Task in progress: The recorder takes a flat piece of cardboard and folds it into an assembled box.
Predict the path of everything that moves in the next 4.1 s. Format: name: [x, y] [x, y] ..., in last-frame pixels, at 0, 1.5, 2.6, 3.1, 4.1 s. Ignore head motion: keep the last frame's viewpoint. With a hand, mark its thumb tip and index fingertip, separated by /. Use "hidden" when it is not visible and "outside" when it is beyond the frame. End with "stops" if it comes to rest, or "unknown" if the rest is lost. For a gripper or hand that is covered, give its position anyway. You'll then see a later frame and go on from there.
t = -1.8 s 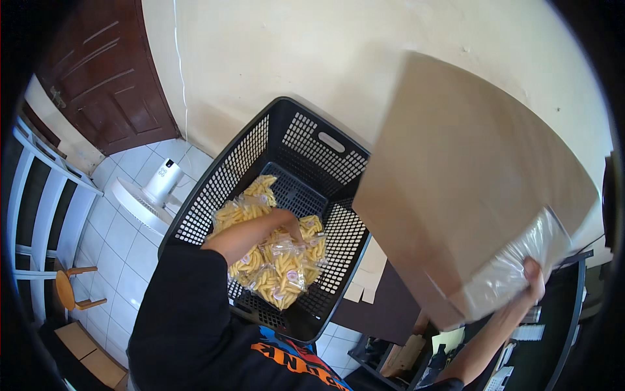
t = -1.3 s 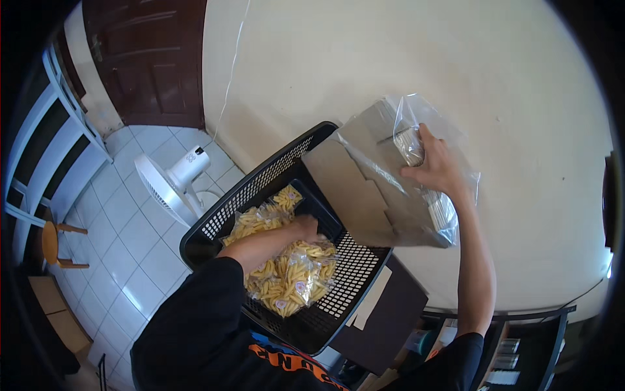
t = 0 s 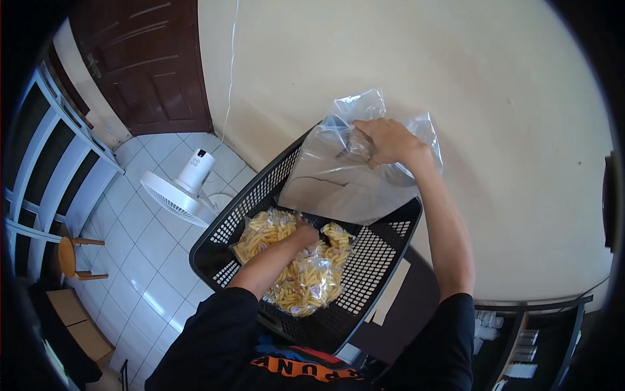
clear plastic bag of flat cardboard blanks: [353, 171] [379, 182] stops
pile of yellow snack packets: [295, 262] [324, 263] [315, 260] stops
flat brown cardboard box blank: [389, 291] [389, 291] [403, 292] [414, 295] [423, 302]
left hand: [309, 252]/[310, 235] [361, 247]/[362, 237] [401, 318]/[389, 309] [399, 327]/[396, 329] [415, 326]/[417, 316]
right hand: [373, 166]/[358, 130] [433, 304]/[437, 309] [423, 338]/[421, 337] [428, 345]/[423, 344] [428, 342]/[426, 342]

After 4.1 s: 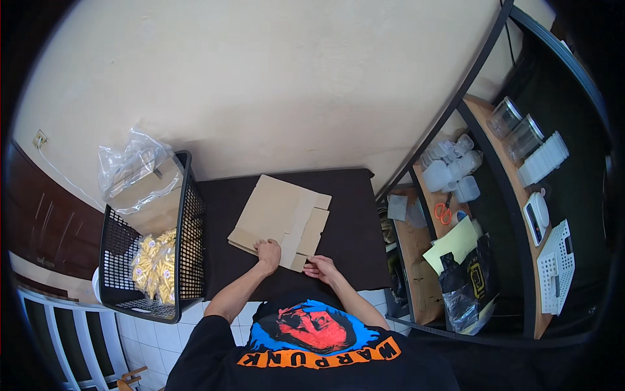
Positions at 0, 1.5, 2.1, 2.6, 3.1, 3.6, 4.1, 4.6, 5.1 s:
flat brown cardboard box blank: [281, 221] [284, 231] [294, 231] [309, 216] [304, 211] [302, 212] [309, 212] [308, 211] [302, 227]
left hand: [274, 252]/[268, 240] [240, 270]/[228, 270] [294, 266]/[277, 246] [350, 245]/[350, 227] [347, 243]/[345, 227] unknown
right hand: [310, 257]/[310, 259] [340, 251]/[353, 242] [344, 253]/[354, 240] [355, 249]/[360, 236] [346, 224]/[353, 213] [347, 208]/[352, 199] [355, 243]/[359, 233] [351, 213]/[355, 204] [351, 241]/[354, 232]

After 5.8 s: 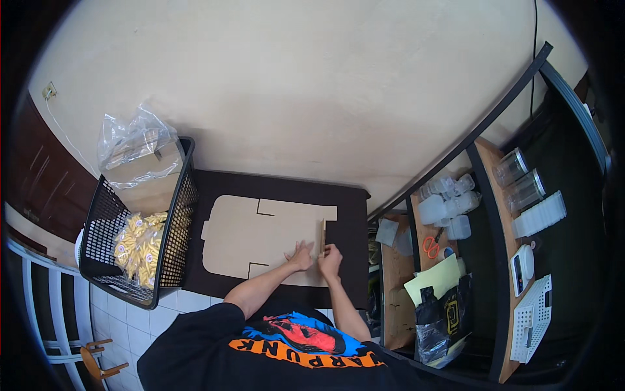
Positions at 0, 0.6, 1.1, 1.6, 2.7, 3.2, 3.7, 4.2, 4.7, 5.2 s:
flat brown cardboard box blank: [269, 240] [267, 229] [272, 226] [268, 228] [264, 227] [266, 228] [264, 224] [265, 226] [265, 233] [267, 240]
left hand: [309, 264]/[313, 246] [293, 259]/[305, 243] [302, 253]/[310, 239] [300, 256]/[303, 237] [296, 256]/[298, 237] [298, 255]/[301, 237] [298, 250]/[300, 232] [298, 253]/[300, 234] [298, 266]/[301, 243] [284, 277]/[291, 247]
right hand: [320, 255]/[324, 251] [309, 259]/[316, 246] [317, 224]/[322, 212] [306, 258]/[307, 242] [303, 221]/[304, 209] [300, 257]/[304, 247] [303, 250]/[308, 242] [308, 217]/[313, 210] [303, 267]/[313, 253] [336, 265]/[349, 256]

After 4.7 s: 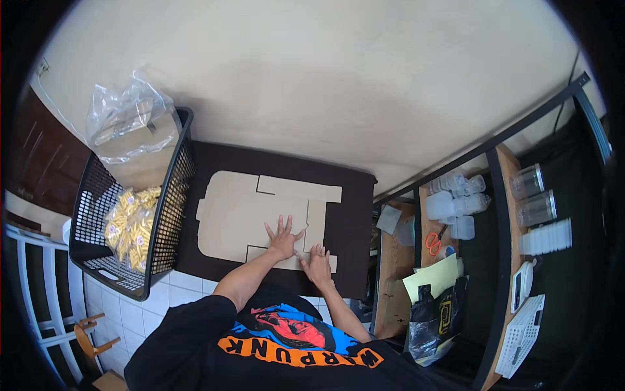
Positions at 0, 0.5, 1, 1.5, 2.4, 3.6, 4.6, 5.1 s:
flat brown cardboard box blank: [266, 220] [267, 228] [273, 227] [277, 228] [281, 226] [279, 208] [276, 214] [283, 222]
left hand: [299, 258]/[304, 233] [284, 268]/[293, 237] [291, 269]/[294, 239] [283, 265]/[281, 240] [222, 234]/[213, 232] [241, 238]/[207, 206] [237, 243]/[205, 211] [248, 271]/[247, 227]
right hand: [305, 259]/[317, 245] [341, 261]/[356, 251] [330, 254]/[343, 249] [354, 253]/[368, 247] [315, 270]/[327, 253] [244, 217]/[245, 205] [245, 249]/[248, 234] [280, 255]/[295, 243]

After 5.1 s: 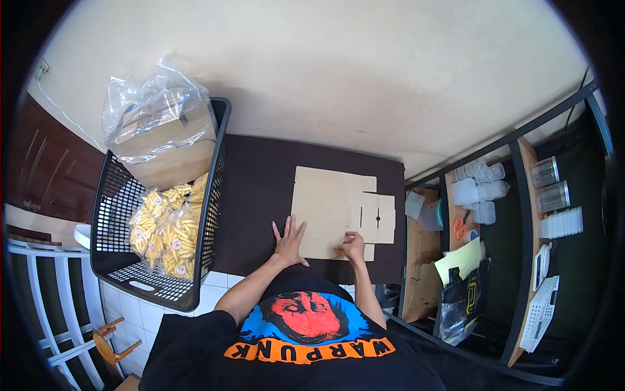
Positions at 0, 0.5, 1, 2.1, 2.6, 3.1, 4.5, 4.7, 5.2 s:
flat brown cardboard box blank: [338, 213] [339, 215] [337, 223] [350, 223] [353, 220] [357, 212] [363, 214] [357, 206] [361, 204]
left hand: [306, 265]/[304, 221] [309, 252]/[297, 204] [288, 235]/[284, 226] [305, 234]/[303, 221] [313, 233]/[310, 217] [310, 221]/[308, 211] [325, 231]/[317, 204] [312, 225]/[309, 215] [322, 228]/[310, 202]
right hand: [336, 246]/[349, 232] [302, 252]/[299, 222] [303, 213]/[299, 196] [316, 203]/[313, 180] [331, 185]/[310, 180] [325, 190]/[319, 153] [332, 192]/[330, 187] [315, 181]/[313, 184] [344, 184]/[335, 186]

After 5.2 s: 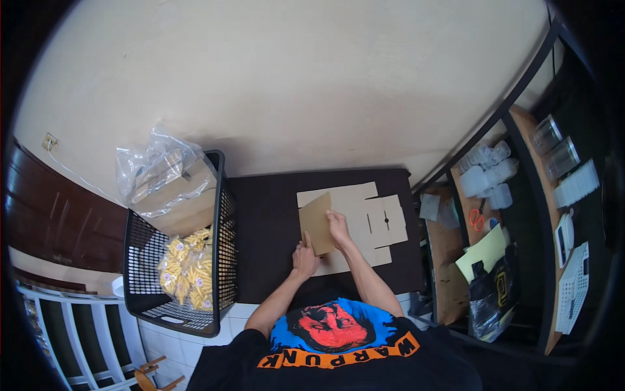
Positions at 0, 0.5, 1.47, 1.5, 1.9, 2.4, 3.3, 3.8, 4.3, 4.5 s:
flat brown cardboard box blank: [347, 227] [337, 231] [334, 213] [332, 214] [330, 216] [324, 216] [331, 215] [333, 205] [338, 210] [338, 211]
left hand: [315, 255]/[300, 234] [316, 259]/[306, 230] [314, 237]/[318, 197] [314, 238]/[315, 198] [312, 240]/[294, 207] [306, 240]/[290, 205] [313, 246]/[312, 204] [304, 234]/[309, 195] [307, 238]/[303, 218] [305, 231]/[305, 217]
right hand: [324, 212]/[318, 216] [337, 227]/[342, 228] [329, 206]/[333, 195] [327, 206]/[332, 195] [304, 212]/[306, 201] [322, 232]/[325, 204] [328, 242]/[318, 204] [347, 228]/[333, 194] [346, 234]/[342, 217] [338, 235]/[340, 216]

